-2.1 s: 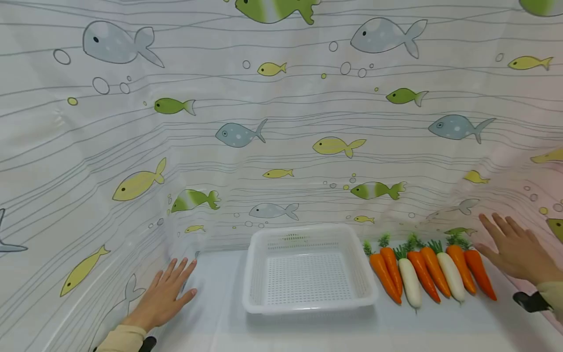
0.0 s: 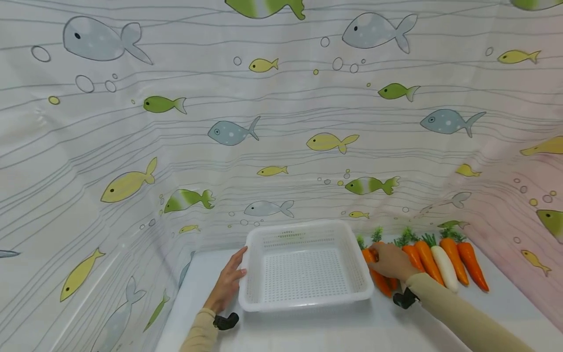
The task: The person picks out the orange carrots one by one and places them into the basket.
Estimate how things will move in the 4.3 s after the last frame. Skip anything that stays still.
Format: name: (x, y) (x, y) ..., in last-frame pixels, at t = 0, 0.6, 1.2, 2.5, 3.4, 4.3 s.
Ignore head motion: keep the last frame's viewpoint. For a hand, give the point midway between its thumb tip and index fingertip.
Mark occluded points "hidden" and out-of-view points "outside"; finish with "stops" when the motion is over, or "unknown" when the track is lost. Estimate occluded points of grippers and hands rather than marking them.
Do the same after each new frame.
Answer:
orange carrot: (377, 273) (375, 272) (375, 275) (373, 255) (356, 243) (329, 245)
right hand: (365, 259) (361, 259) (360, 263) (364, 240) (351, 228) (322, 230)

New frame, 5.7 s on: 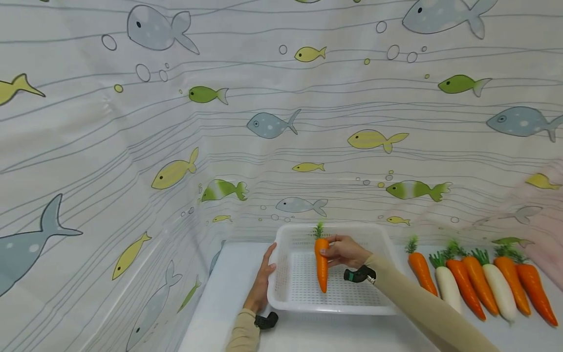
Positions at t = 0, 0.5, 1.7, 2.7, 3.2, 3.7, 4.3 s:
orange carrot: (322, 263) (314, 267) (301, 278) stops
right hand: (316, 249) (309, 254) (298, 266) (295, 268) (294, 267) (309, 259) (352, 233)

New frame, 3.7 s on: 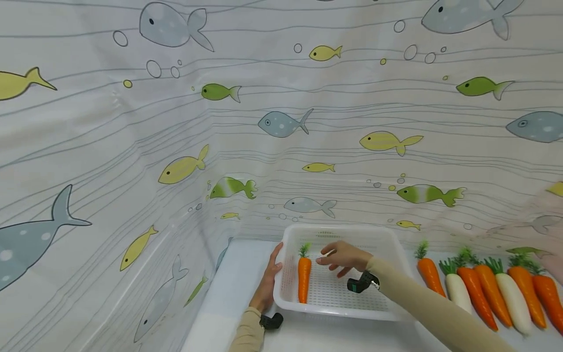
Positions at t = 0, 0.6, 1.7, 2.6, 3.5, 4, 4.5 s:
orange carrot: (431, 278) (431, 278) (431, 278) (431, 278) (433, 289) stops
right hand: (315, 260) (361, 236) (436, 264) (425, 270) (418, 273) stops

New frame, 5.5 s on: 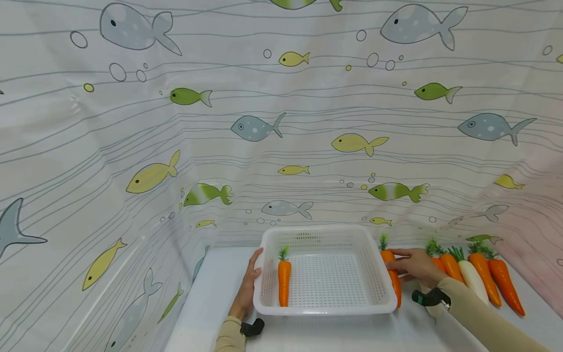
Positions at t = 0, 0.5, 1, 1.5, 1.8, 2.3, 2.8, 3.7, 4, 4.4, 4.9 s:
orange carrot: (393, 277) (396, 264) (388, 248) (372, 248) (362, 250) (346, 256) (330, 263) (317, 269) (310, 277) (305, 279) (300, 282)
right hand: (385, 259) (390, 245) (384, 230) (366, 229) (356, 232) (340, 239) (324, 246) (310, 255) (304, 262) (298, 265) (292, 270)

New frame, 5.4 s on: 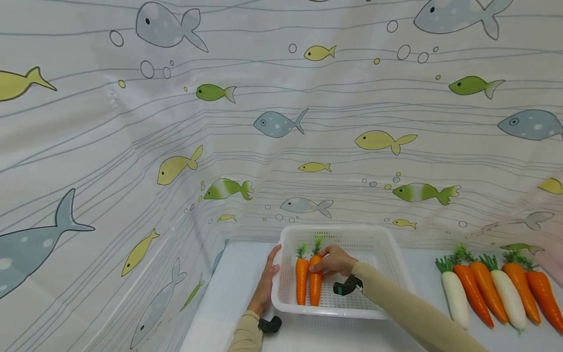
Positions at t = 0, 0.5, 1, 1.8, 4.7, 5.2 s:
dark orange carrot: (472, 293) (472, 293) (472, 293) (472, 293) (472, 293) (487, 302)
right hand: (310, 267) (308, 270) (306, 268) (321, 262) (456, 279) (456, 277)

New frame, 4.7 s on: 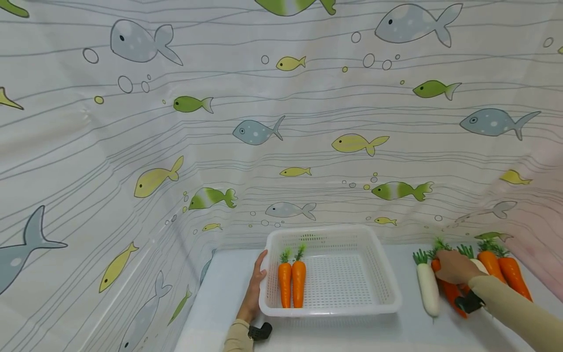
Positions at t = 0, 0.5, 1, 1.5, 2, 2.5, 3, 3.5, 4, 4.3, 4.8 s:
dark orange carrot: (449, 288) (449, 288) (448, 287) (445, 279) (432, 272) (413, 263) (392, 259) (380, 256) (361, 261) (351, 265) (338, 272)
right hand: (436, 270) (435, 269) (433, 269) (433, 261) (418, 253) (403, 243) (383, 241) (371, 237) (351, 243) (341, 247) (329, 255)

